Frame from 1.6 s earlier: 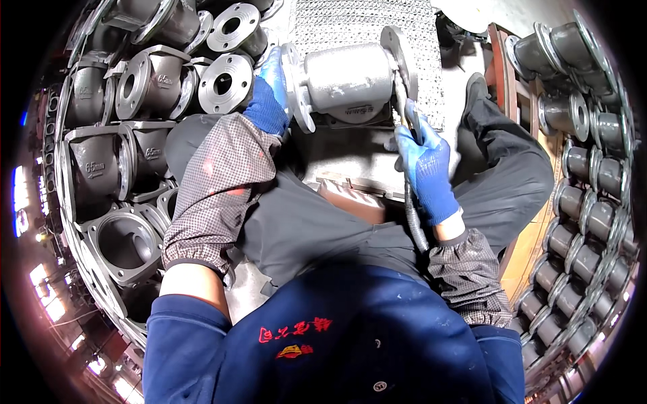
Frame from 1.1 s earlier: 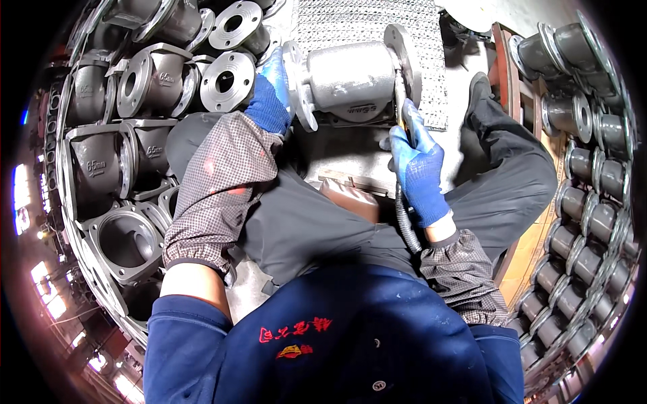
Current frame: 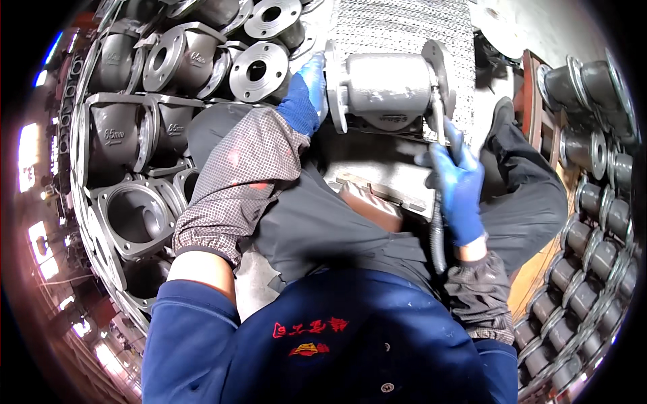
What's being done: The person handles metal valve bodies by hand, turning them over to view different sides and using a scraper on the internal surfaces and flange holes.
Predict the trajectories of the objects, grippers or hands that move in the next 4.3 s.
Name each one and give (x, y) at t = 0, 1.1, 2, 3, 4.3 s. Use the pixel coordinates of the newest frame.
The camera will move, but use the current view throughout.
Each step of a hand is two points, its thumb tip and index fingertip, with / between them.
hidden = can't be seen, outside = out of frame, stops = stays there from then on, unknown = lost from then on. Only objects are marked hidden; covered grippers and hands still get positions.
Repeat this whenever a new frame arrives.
gray flanged valve body: (387, 87) (397, 94) (359, 82) (362, 82) (383, 81)
pencil grinder with corrugated hose: (440, 162) (470, 145) (436, 153) (432, 137) (433, 148)
long flat metal scraper: hidden (453, 134) (464, 149) (421, 177) (460, 141)
left hand: (323, 51)/(340, 52) (360, 48)/(360, 18) (298, 27)/(311, 24) (308, 34)/(317, 28) (342, 28)/(341, 10)
right hand: (436, 147)/(445, 121) (458, 89)/(450, 80) (444, 140)/(434, 122) (448, 112)/(428, 99) (439, 133)/(434, 117)

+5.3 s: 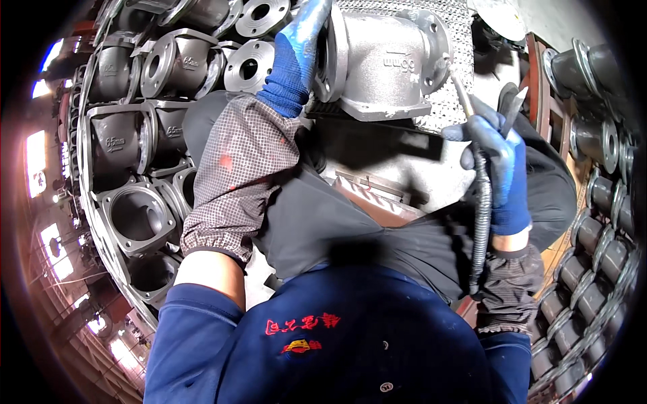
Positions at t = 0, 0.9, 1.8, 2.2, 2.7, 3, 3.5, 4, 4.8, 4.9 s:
gray flanged valve body: (382, 63) (418, 69) (399, 67) (376, 59) (445, 103) (455, 120) (388, 78) (374, 53) stops
pencil grinder with corrugated hose: (479, 151) (538, 125) (491, 105) (486, 91) (513, 111) (518, 118) (478, 102) (483, 97) (493, 145) (481, 160)
long flat metal scraper: (505, 123) (533, 140) (510, 82) (506, 77) (533, 90) (541, 97) (493, 76) (512, 106) hidden hidden
left hand: (329, 29)/outside (449, 89)/(487, 57) (363, 37)/(363, 45) outside/(355, 8) (475, 49)/(464, 33) (500, 68)/(489, 51) (399, 11)/(407, 9) (486, 56)/(501, 55) (494, 122)/(488, 128) (482, 132)/(485, 125)
right hand: (480, 122)/(467, 101) (553, 97)/(531, 82) (494, 58)/(488, 51) (490, 49)/(483, 45) (513, 73)/(509, 71) (522, 82)/(515, 76) (474, 58)/(466, 51) (503, 79)/(466, 70) (489, 114)/(484, 119) (491, 125)/(493, 129)

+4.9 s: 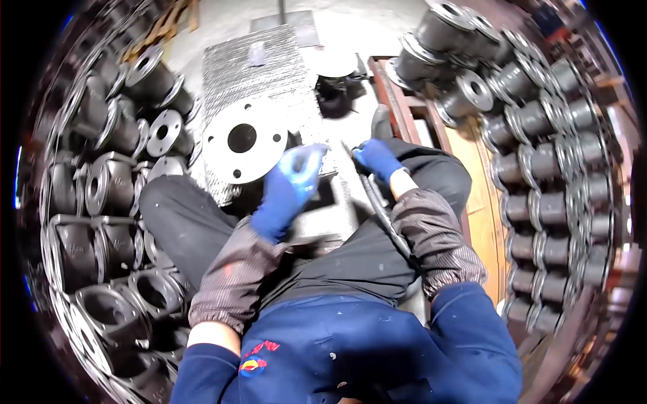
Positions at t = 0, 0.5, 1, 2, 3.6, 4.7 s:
gray flanged valve body: (246, 141) (251, 151) (324, 115) (439, 114) (429, 99) (430, 96)
pencil grinder with corrugated hose: (364, 182) (325, 233) stops
long flat metal scraper: hidden hidden (380, 161) (451, 153) hidden hidden
left hand: (319, 155)/(323, 150) (214, 121)/(223, 130) (307, 87)/(309, 83) (434, 83)/(427, 92) (406, 118)/(397, 123) (91, 93)/(77, 90)
right hand: (355, 150)/(361, 153) (277, 118)/(282, 126) (377, 98)/(370, 102) (467, 120)/(467, 118) (460, 123)/(453, 120) (256, 85)/(253, 99)

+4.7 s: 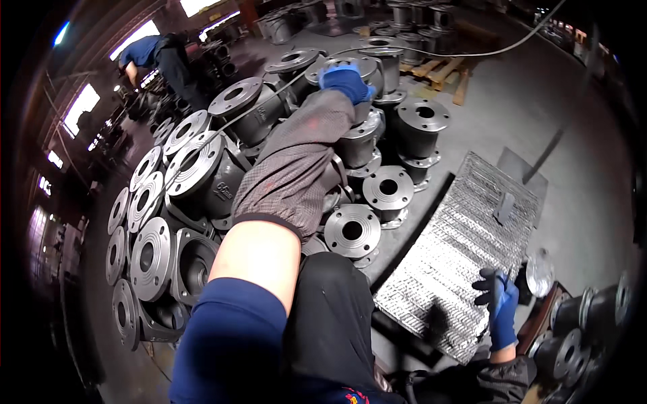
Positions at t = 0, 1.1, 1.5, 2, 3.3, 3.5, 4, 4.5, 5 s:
gray flanged valve body: (352, 86) (456, 263) (466, 288) (461, 285) (495, 289) (489, 297) (475, 307) (464, 311) (461, 308)
long flat metal scraper: hidden (529, 311) (525, 336) (522, 309) (507, 336) (514, 332) (536, 310) (505, 321) (518, 343)
left hand: (365, 84)/(350, 60) (454, 289)/(479, 264) (441, 313)/(489, 301) (450, 244)/(440, 245) (523, 249)/(513, 243) (507, 268)/(500, 262) (459, 280)/(459, 268) (439, 279)/(440, 255) (442, 321)/(446, 274)
right hand: (500, 269)/(485, 272) (533, 289)/(518, 287) (535, 304)/(519, 306) (522, 289)/(511, 289) (528, 298)/(513, 303) (530, 301)/(517, 303) (526, 302)/(524, 295) (501, 299)/(487, 297) (544, 302)/(524, 301)

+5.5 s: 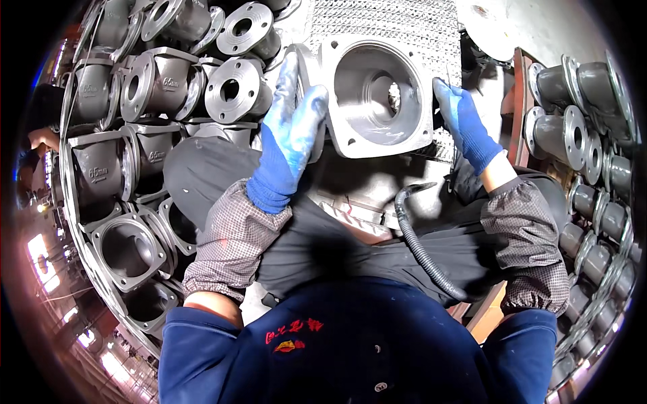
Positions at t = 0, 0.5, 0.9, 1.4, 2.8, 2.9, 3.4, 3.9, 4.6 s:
gray flanged valve body: (369, 98) (316, 111) (316, 104) (318, 80) (355, 97) (355, 99) (357, 101) (364, 97) (357, 93)
long flat metal scraper: (452, 162) (408, 134) (406, 125) (408, 108) (489, 103) (487, 101) (479, 94) (505, 101) (368, 175)
left hand: (321, 89)/(307, 61) (246, 93)/(263, 80) (248, 86)/(263, 73) (251, 61)/(270, 57) (316, 84)/(317, 81) (318, 87)/(318, 82) (320, 88)/(326, 87) (305, 77)/(323, 70) (293, 54)/(319, 54)
right hand: (434, 76)/(424, 85) (386, 100)/(377, 87) (391, 83)/(375, 80) (385, 53)/(381, 74) (488, 81)/(486, 69) (486, 80)/(483, 67) (480, 73)/(479, 62) (507, 51)/(493, 37) (346, 135)/(334, 130)

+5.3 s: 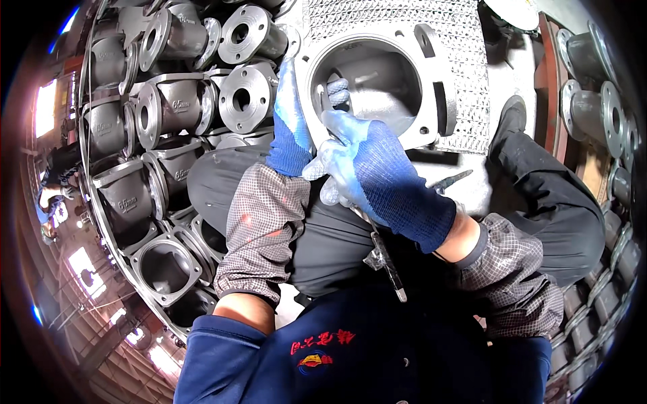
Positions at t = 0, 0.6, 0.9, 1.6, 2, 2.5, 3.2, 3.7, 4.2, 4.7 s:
gray flanged valve body: (372, 89) (373, 88) (373, 88) (366, 82) (372, 92) (372, 92) (376, 86) (369, 57) (361, 85) (365, 77)
long flat metal scraper: (362, 202) (362, 200) (360, 201) (438, 165) (526, 154) (526, 136) (463, 138) (455, 112) (444, 138) (444, 136)
left hand: (307, 76)/(310, 56) (306, 71)/(308, 55) (305, 73)/(309, 57) (293, 60)/(310, 54) (348, 177)/(367, 120) (350, 169)/(363, 121) (298, 82)/(320, 79) (278, 43)/(302, 36) (261, 58)/(296, 59) (297, 71)/(285, 44)
right hand: (330, 142)/(327, 127) (332, 141)/(328, 122) (331, 134)/(325, 114) (432, 125)/(413, 86) (543, 99)/(514, 62) (543, 84)/(509, 49) (452, 75)/(453, 66) (447, 37)/(440, 35) (433, 45)/(414, 53) (431, 50)/(417, 52)

